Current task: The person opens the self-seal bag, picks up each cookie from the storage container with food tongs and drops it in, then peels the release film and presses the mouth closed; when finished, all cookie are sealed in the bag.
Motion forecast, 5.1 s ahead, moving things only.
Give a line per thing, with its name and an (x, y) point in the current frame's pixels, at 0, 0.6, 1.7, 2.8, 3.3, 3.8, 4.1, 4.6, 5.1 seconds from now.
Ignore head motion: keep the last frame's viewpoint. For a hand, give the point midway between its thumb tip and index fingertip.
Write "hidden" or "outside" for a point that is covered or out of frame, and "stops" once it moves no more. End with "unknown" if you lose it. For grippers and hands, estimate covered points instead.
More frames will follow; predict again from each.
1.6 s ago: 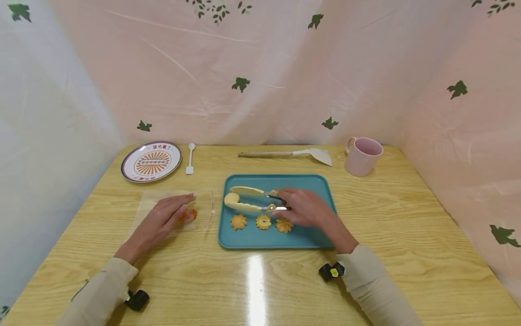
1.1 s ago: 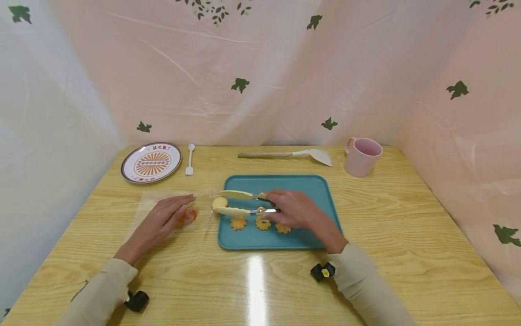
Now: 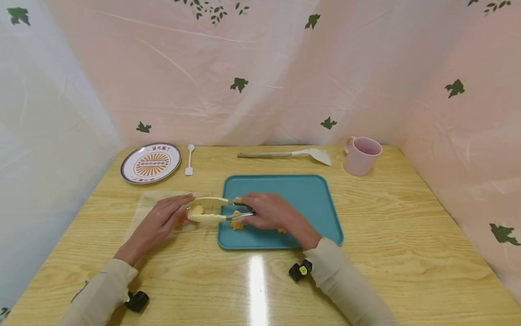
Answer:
cream-tipped food tongs: (227, 210) (218, 211) (216, 212) (233, 210) (253, 210) (266, 214) (268, 218) (270, 222) (270, 222)
right hand: (238, 212) (230, 214) (227, 214) (245, 211) (264, 211) (276, 217) (279, 220) (282, 223) (281, 225)

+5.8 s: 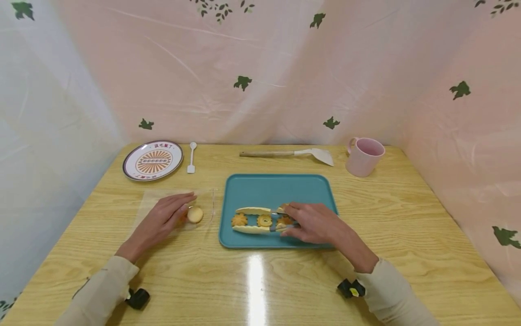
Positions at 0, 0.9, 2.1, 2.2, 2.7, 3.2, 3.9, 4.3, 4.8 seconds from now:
cream-tipped food tongs: (271, 221) (272, 220) (254, 209) (251, 209) (241, 209) (231, 209) (221, 209) (216, 209) (215, 209)
golden flower-shaped cookie: (239, 220) (239, 218) (221, 207) (218, 207) (209, 209) (200, 209) (191, 209) (188, 210) (186, 211)
right hand: (283, 223) (283, 222) (265, 214) (263, 213) (251, 211) (241, 210) (231, 210) (228, 212) (229, 216)

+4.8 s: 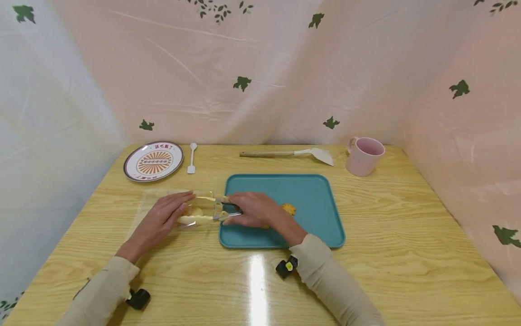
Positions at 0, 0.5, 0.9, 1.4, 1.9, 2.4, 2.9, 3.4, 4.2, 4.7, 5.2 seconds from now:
cream-tipped food tongs: (215, 209) (225, 209) (239, 209) (258, 209) (273, 212) (285, 219) (295, 223) (297, 226) (296, 226) (296, 224) (289, 220)
right hand: (229, 217) (235, 211) (249, 211) (270, 216) (284, 214) (297, 222) (306, 226) (309, 228) (309, 228) (308, 226) (302, 222)

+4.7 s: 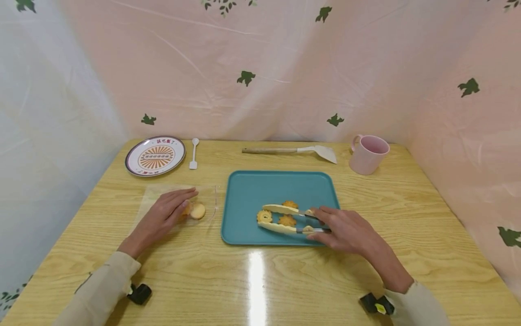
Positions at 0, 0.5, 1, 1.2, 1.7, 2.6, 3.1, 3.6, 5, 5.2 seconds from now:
cream-tipped food tongs: (298, 222) (292, 217) (279, 212) (273, 210) (261, 207) (242, 206) (235, 206) (231, 206) (223, 205) (222, 205)
pale ring-shaped swirl cookie: (265, 216) (258, 213) (245, 209) (240, 208) (228, 205) (209, 206) (205, 207) (201, 207) (195, 205) (194, 205)
right hand: (311, 224) (305, 220) (290, 213) (284, 212) (272, 211) (252, 209) (246, 208) (242, 207) (234, 207) (233, 208)

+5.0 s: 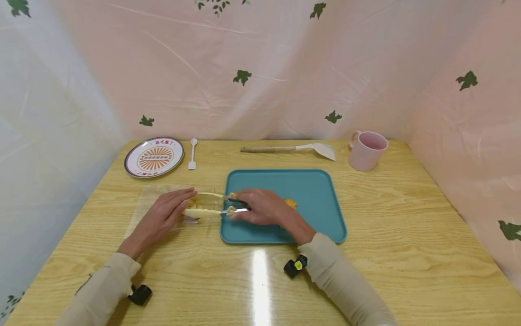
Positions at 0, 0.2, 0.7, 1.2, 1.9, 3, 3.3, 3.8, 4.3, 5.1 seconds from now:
cream-tipped food tongs: (222, 205) (221, 204) (220, 205) (221, 205) (225, 205) (265, 202) (271, 200) (288, 201) (311, 206) (330, 214)
right hand: (233, 207) (232, 208) (231, 207) (232, 208) (236, 208) (275, 207) (282, 204) (299, 206) (322, 212) (339, 220)

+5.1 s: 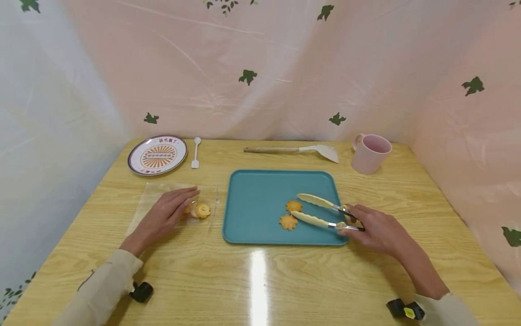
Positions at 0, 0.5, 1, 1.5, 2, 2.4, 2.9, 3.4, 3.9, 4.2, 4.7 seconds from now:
cream-tipped food tongs: (332, 216) (331, 215) (330, 215) (330, 215) (329, 215) (328, 214) (327, 214) (324, 212) stops

